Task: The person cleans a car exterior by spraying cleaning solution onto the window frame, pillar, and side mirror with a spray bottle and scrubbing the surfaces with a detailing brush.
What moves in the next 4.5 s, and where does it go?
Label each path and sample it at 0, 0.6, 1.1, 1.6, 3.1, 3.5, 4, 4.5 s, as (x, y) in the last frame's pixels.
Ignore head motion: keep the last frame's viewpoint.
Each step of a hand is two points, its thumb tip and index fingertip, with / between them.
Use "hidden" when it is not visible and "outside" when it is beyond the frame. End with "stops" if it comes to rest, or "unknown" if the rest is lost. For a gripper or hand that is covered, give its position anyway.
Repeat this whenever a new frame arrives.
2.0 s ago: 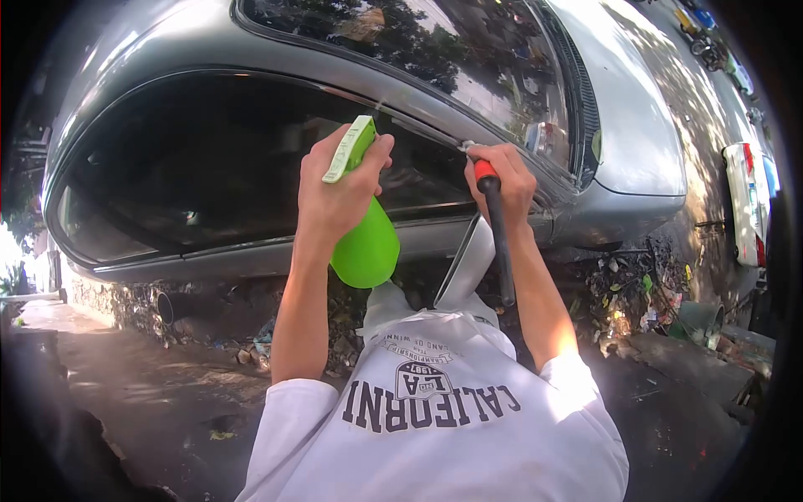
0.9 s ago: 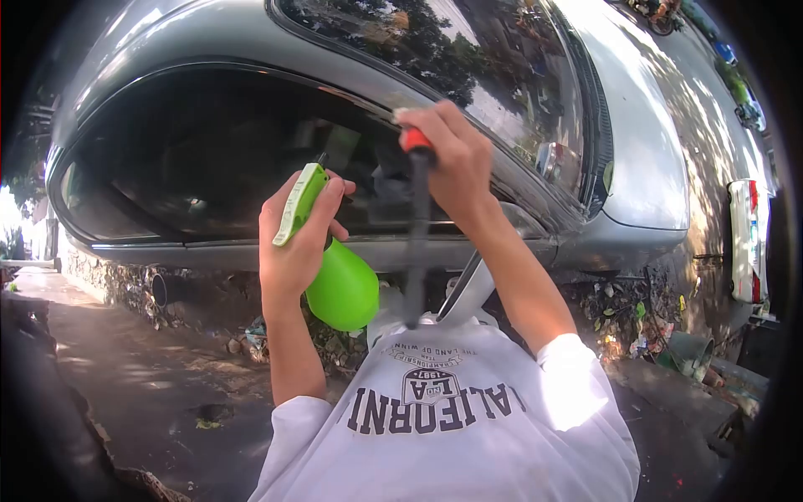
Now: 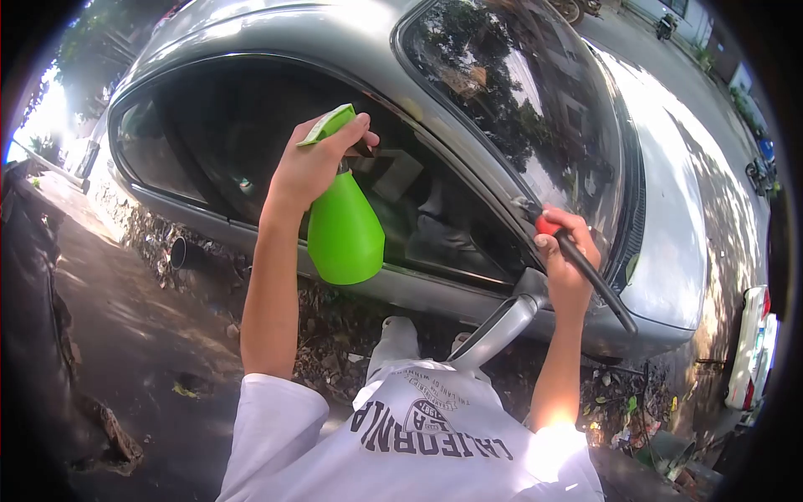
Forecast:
green spray bottle: (343, 207) (286, 180) (273, 172) (259, 156) (260, 177) (250, 185) (220, 161) (184, 161)
black and red detailing brush: (575, 257) (487, 132) (456, 92) (414, 57) (298, 84) (237, 67) (375, 22) (257, 19)
left hand: (367, 116)/(365, 134) (314, 97)/(316, 117) (304, 95)/(309, 115) (286, 79)/(292, 98) (289, 108)/(294, 116) (279, 112)/(284, 126) (239, 88)/(248, 99) (200, 100)/(209, 107)
right hand: (538, 233)/(548, 213) (431, 122)/(441, 109) (400, 88)/(406, 86) (382, 84)/(391, 83) (334, 79)/(327, 68) (275, 63)/(270, 53) (347, 72)/(349, 64) (264, 42)/(267, 36)

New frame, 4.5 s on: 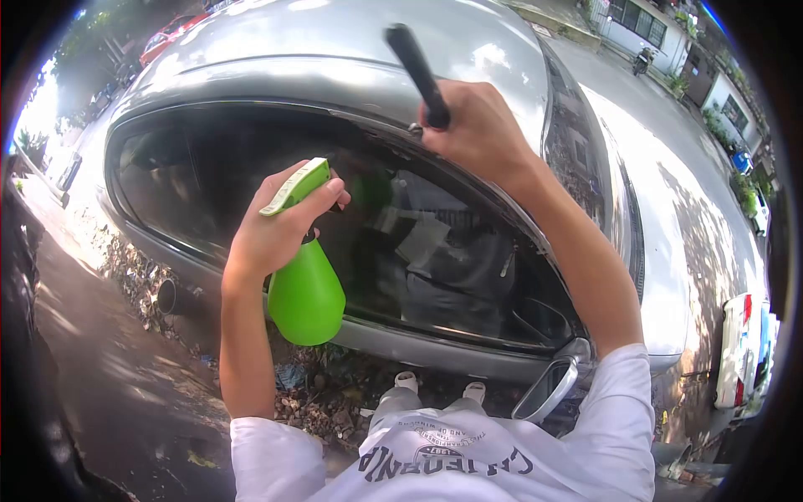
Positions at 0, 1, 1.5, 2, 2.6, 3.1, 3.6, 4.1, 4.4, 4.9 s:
green spray bottle: (305, 264) (290, 231) (314, 205) (299, 204) (241, 210) (207, 249) (235, 206) (251, 190) (216, 179) (167, 228)
black and red detailing brush: (424, 88) (510, 185) (471, 94) (491, 114) (534, 164) (191, 88) (533, 207) (560, 222) (430, 111) (195, 145)
left hand: (338, 180)/(339, 189) (345, 165)/(343, 175) (376, 119)/(367, 141) (362, 132)/(354, 152) (295, 143)/(293, 159) (246, 187)/(247, 202) (284, 122)/(284, 145) (285, 110)/(284, 127) (231, 105)/(237, 119) (182, 182)/(195, 188)
right hand: (431, 126)/(434, 118) (493, 175)/(496, 165) (452, 136)/(457, 118) (461, 144)/(458, 130) (493, 170)/(487, 161) (227, 99)/(224, 92) (500, 190)/(495, 178) (518, 197)/(515, 188) (382, 119)/(378, 109) (219, 111)/(213, 105)

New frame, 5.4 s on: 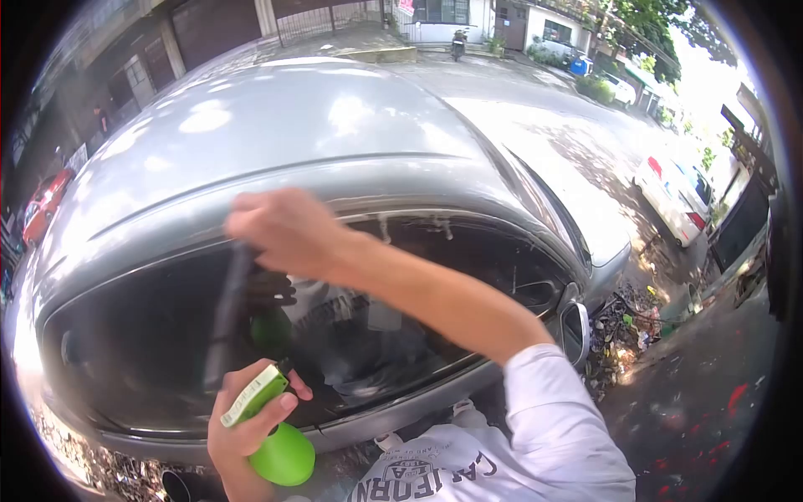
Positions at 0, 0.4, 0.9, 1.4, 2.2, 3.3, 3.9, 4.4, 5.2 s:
green spray bottle: (275, 434) (377, 404) (491, 378) (525, 354) (505, 336) (525, 320) (516, 313) (510, 313) (513, 327)
black and red detailing brush: (235, 291) (538, 241) (322, 261) (553, 241) (581, 251) (562, 238) (493, 136) (497, 208) (516, 138)
left hand: (296, 398)/(299, 394) (387, 368)/(370, 353) (483, 346)/(452, 344) (518, 322)/(494, 324) (514, 311)/(501, 315) (533, 296)/(523, 304) (531, 286)/(523, 292) (531, 287)/(519, 297) (539, 302)/(531, 307)
right hand: (262, 244)/(253, 235) (497, 219)/(498, 211) (351, 223)/(349, 215) (524, 220)/(530, 206) (547, 226)/(549, 221) (536, 216)/(539, 209) (511, 175)/(512, 174) (514, 187)/(513, 180) (503, 168)/(504, 165)

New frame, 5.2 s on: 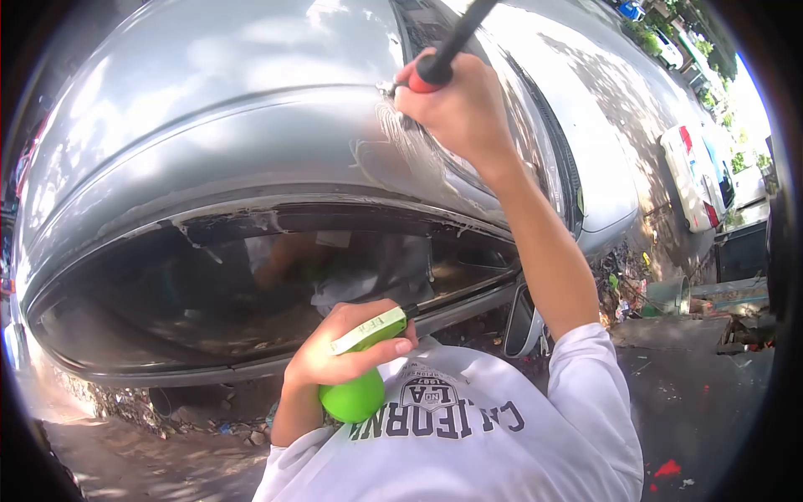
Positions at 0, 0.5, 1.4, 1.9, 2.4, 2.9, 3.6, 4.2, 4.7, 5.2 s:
green spray bottle: (355, 374) (353, 376) (382, 300) (340, 352) (348, 363) (336, 364) (369, 340) (398, 278) (392, 306) (371, 330)
black and red detailing brush: (449, 50) (453, 66) (551, 225) (466, 107) (514, 115) (555, 177) (519, 245) (591, 237) (516, 139) (510, 140)
left hand: (410, 348)/(406, 342) (402, 347)/(395, 333) (424, 190)/(408, 220) (391, 295)/(374, 290) (410, 325)/(399, 320) (382, 330)/(380, 321) (410, 304)/(407, 303) (440, 186)/(417, 205) (428, 226)/(415, 236) (410, 264)/(394, 271)
right hand: (412, 103)/(417, 97) (414, 125)/(416, 112) (487, 200)/(495, 183) (439, 160)/(445, 151) (424, 147)/(428, 135) (467, 176)/(464, 166) (469, 187)/(466, 173) (526, 214)/(539, 189) (439, 125)/(435, 106) (429, 132)/(424, 116)

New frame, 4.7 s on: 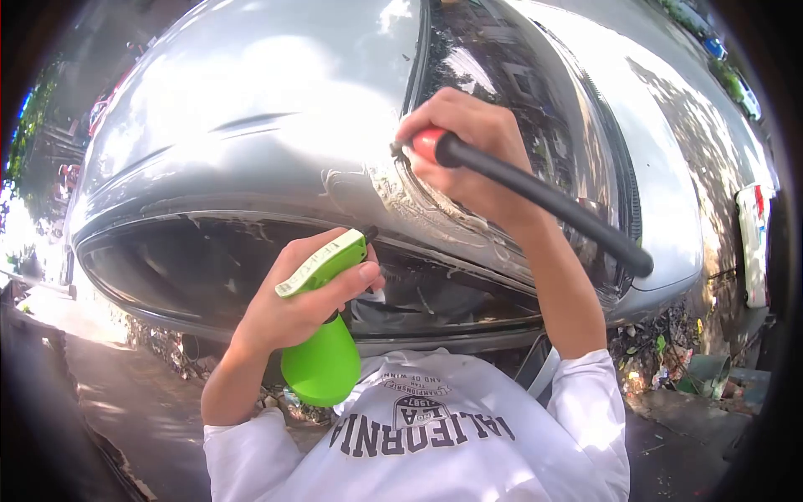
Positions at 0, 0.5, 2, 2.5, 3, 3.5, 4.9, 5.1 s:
green spray bottle: (321, 331) (306, 345) (292, 350) (298, 353) (284, 348) (311, 361) (413, 436) (412, 434)
black and red detailing brush: (512, 182) (500, 183) (476, 52) (448, 15) (589, 86) (567, 324) (579, 344) (582, 344)
left hand: (376, 267)/(370, 273) (350, 299)/(351, 299) (340, 316)/(339, 315) (348, 321)/(351, 320) (329, 306)/(337, 303) (356, 324)/(360, 317) (452, 415)/(440, 400) (452, 413)/(441, 403)
right hand: (421, 158)/(412, 139) (411, 165)/(401, 149) (418, 83)/(407, 73) (421, 47)/(411, 41) (485, 107)/(478, 71) (525, 267)/(529, 263) (585, 306)/(590, 303) (591, 309)/(593, 306)

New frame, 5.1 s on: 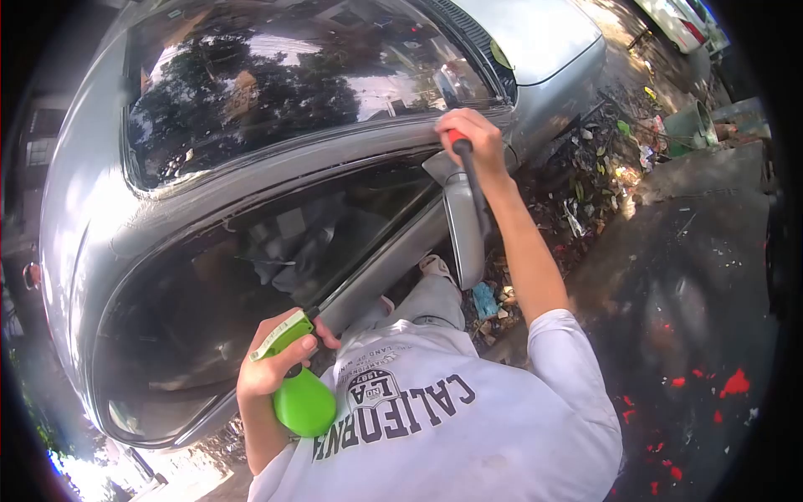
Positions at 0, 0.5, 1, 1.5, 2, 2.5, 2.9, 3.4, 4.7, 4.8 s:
green spray bottle: (299, 383) (311, 353) (245, 306) (229, 335) (216, 352) (239, 359) (268, 365) (316, 375) (326, 367) (329, 364)
black and red detailing brush: (469, 172) (531, 141) (473, 171) (234, 238) (197, 253) (189, 274) (472, 162) (528, 147) (529, 132) (523, 146)
left hand: (315, 341)/(323, 336) (317, 290)/(324, 289) (204, 227)/(222, 233) (189, 264)/(208, 264) (186, 295)/(202, 288) (223, 310)/(237, 308) (258, 312)/(270, 313) (304, 322)/(306, 320) (322, 317)/(319, 316) (325, 315)/(323, 314)
right hand: (446, 132)/(442, 127) (513, 128)/(515, 124) (410, 152)/(417, 127) (196, 218)/(178, 212) (161, 230)/(144, 230) (160, 227)/(144, 229) (424, 138)/(422, 128) (504, 130)/(504, 122) (512, 119)/(514, 114) (501, 120)/(501, 114)

